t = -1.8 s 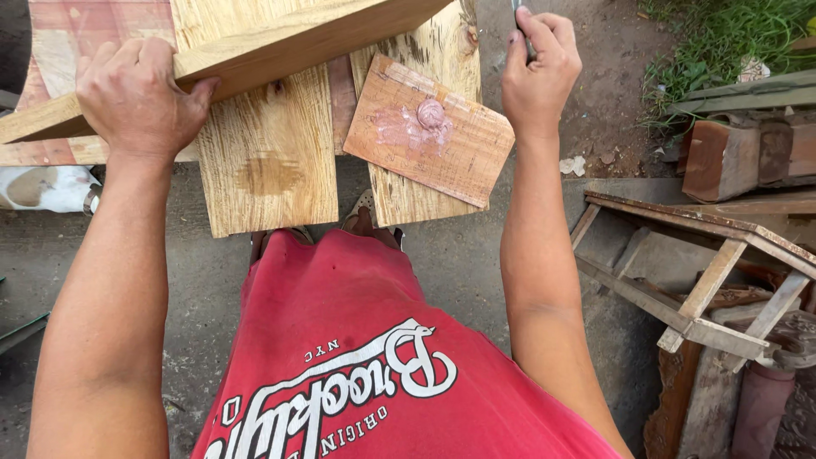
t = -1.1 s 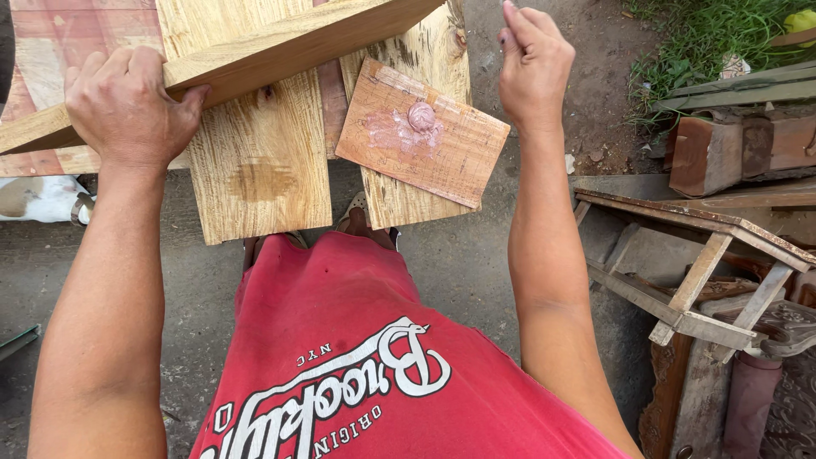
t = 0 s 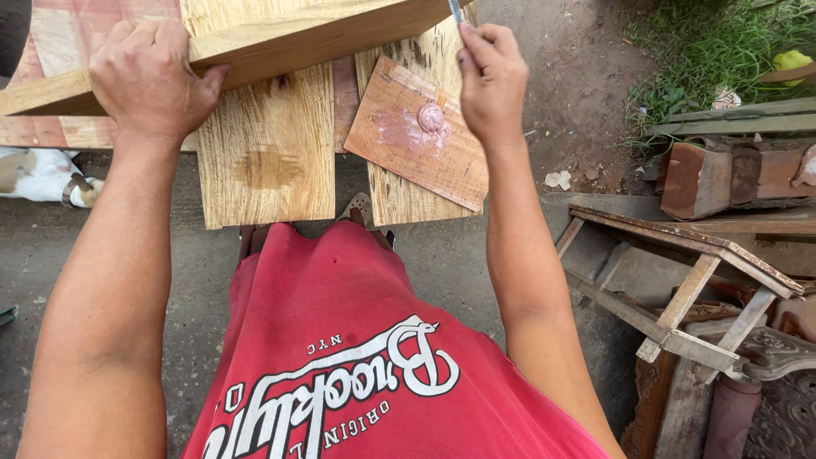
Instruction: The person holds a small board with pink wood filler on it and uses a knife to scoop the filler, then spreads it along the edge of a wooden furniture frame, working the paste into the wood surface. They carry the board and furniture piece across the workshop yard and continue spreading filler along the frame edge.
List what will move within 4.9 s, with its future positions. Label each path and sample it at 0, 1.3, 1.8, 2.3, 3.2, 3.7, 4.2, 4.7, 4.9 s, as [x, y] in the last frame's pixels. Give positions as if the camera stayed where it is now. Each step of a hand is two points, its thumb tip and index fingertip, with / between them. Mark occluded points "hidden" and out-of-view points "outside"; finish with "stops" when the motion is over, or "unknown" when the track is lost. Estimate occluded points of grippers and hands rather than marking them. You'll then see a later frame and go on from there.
long pale wooden plank: [249, 46] [239, 76] [244, 74] [250, 73] [299, 54] [301, 41] [307, 38] stops
metal knife with dark handle: [458, 18] [462, 94] [455, 155] [452, 154] [501, 40] [459, 26] [447, 27] [409, 55] [463, 30]
right hand: [463, 57]/[459, 34] [466, 115]/[464, 103] [466, 166]/[461, 158] [465, 165]/[460, 160] [503, 66]/[506, 42] [469, 71]/[464, 42] [463, 63]/[463, 43] [439, 89]/[431, 72] [458, 65]/[450, 50]

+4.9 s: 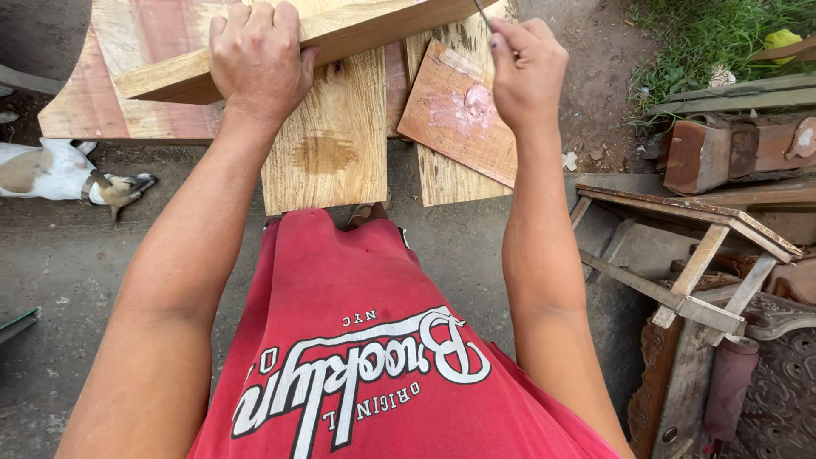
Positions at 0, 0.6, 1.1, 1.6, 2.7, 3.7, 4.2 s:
metal knife with dark handle: [486, 18] [431, 47] [443, 34] [422, 37] [482, 33] [523, 28] [498, 29]
left hand: [304, 50]/[282, 33] [310, 53]/[293, 28] [316, 52]/[297, 31] [317, 52]/[300, 30] [316, 56]/[296, 36] [306, 59]/[288, 44] [300, 64]/[279, 53]
right hand: [480, 52]/[473, 38] [455, 74]/[450, 60] [446, 71]/[443, 54] [439, 74]/[432, 63] [481, 62]/[478, 49] [516, 54]/[512, 41] [529, 54]/[525, 40]

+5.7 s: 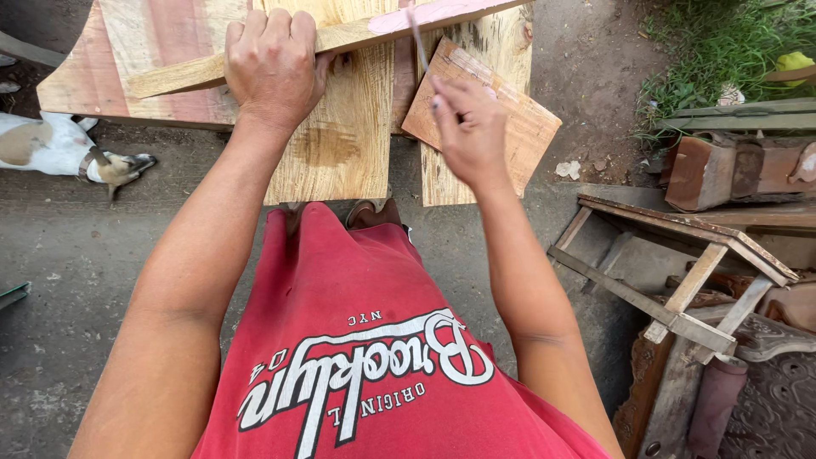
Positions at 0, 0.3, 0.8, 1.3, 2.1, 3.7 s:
long pale wooden plank: [342, 37] [351, 35] [383, 65] [379, 55] [346, 0] [341, 4]
metal knife with dark handle: [422, 54] [490, 46] [517, 59] [458, 54] [405, 18] [358, 27]
left hand: [318, 53]/[298, 46] [323, 54]/[304, 45] [328, 86]/[324, 91] [324, 81]/[309, 77] [247, 37]/[210, 8] [258, 33]/[226, 11]
right hand: [454, 94]/[448, 78] [476, 89]/[473, 67] [544, 66]/[530, 49] [497, 85]/[487, 82] [428, 63]/[423, 42] [386, 63]/[382, 45]

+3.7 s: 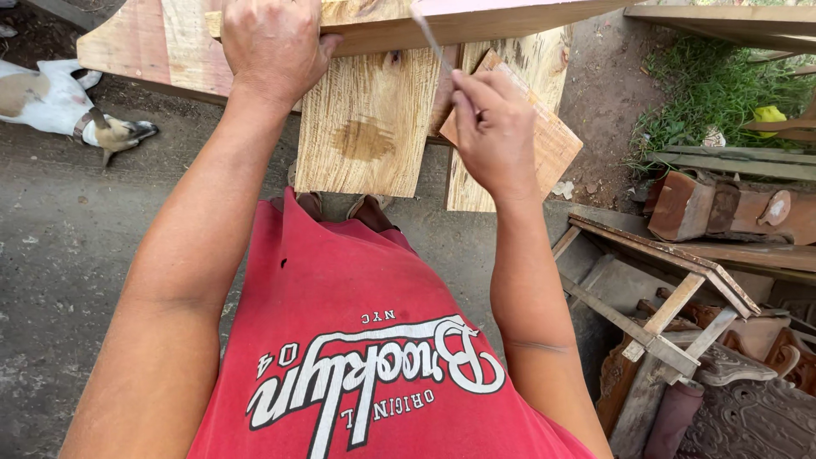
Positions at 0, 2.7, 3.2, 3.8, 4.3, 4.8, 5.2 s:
long pale wooden plank: [414, 23] hidden hidden [416, 36] [427, 35] stops
metal knife with dark handle: [437, 51] [510, 150] [499, 143] [434, 90] [439, 70] [405, 59] [396, 64]
right hand: [457, 87]/[456, 70] [515, 173]/[516, 167] [517, 162]/[514, 154] [452, 138]/[453, 118] [438, 125]/[439, 99] [430, 104]/[429, 85] [422, 112]/[418, 93]

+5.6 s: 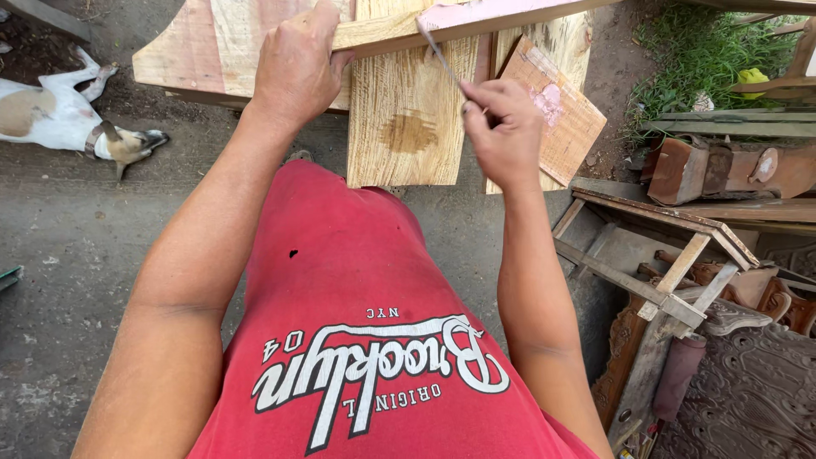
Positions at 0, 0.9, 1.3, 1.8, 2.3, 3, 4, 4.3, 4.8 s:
long pale wooden plank: [478, 18] [485, 21] [474, 29] [472, 23] [472, 22] [466, 28] [448, 64] [344, 44] [274, 28]
metal knife with dark handle: [444, 61] [460, 61] [476, 70] [425, 61] [449, 48] [502, 59] [541, 89] [537, 144] [517, 133]
left hand: [349, 51]/[333, 23] [361, 55]/[346, 28] [356, 53]/[351, 18] [359, 49]/[353, 10] [362, 51]/[355, 14] [364, 57]/[351, 30] [351, 95]/[338, 70] [295, 59]/[282, 19] [203, 46]/[179, 18]
right hand: [466, 102]/[460, 83] [490, 97]/[489, 81] [489, 94]/[486, 78] [450, 102]/[447, 79] [453, 97]/[445, 77] [489, 103]/[484, 84] [571, 112]/[562, 91] [544, 158]/[544, 147] [518, 153]/[517, 142]

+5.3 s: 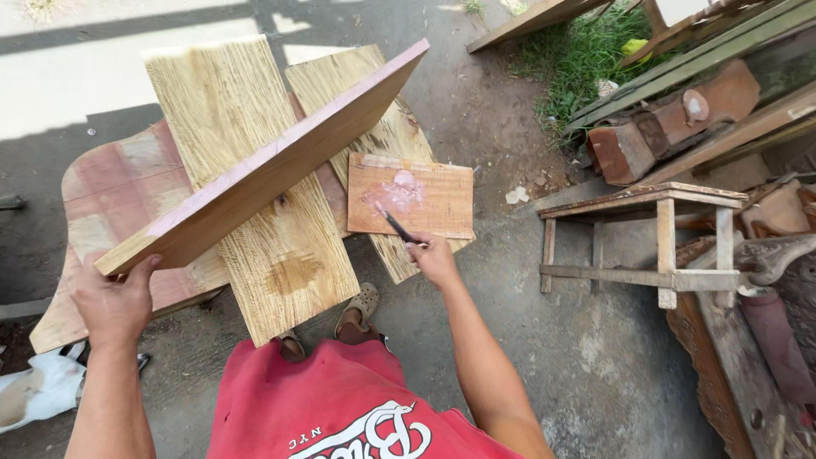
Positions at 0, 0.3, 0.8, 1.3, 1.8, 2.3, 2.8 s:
long pale wooden plank: [281, 163] [320, 142] [322, 135] [324, 129] stops
metal knife with dark handle: [398, 228] [345, 217] [269, 186] [264, 189] [270, 190] [242, 196] [243, 195]
left hand: [155, 259]/[132, 265] [203, 222]/[191, 214] [227, 204]/[205, 197] [233, 201]/[210, 195] [232, 199]/[205, 187] [233, 202]/[208, 198] [239, 198]/[216, 190]
right hand: [406, 244]/[404, 234] [359, 241]/[355, 235] [307, 219]/[287, 194] [298, 210]/[290, 201] [300, 214]/[285, 203] [276, 219]/[267, 209] [275, 214]/[261, 206]

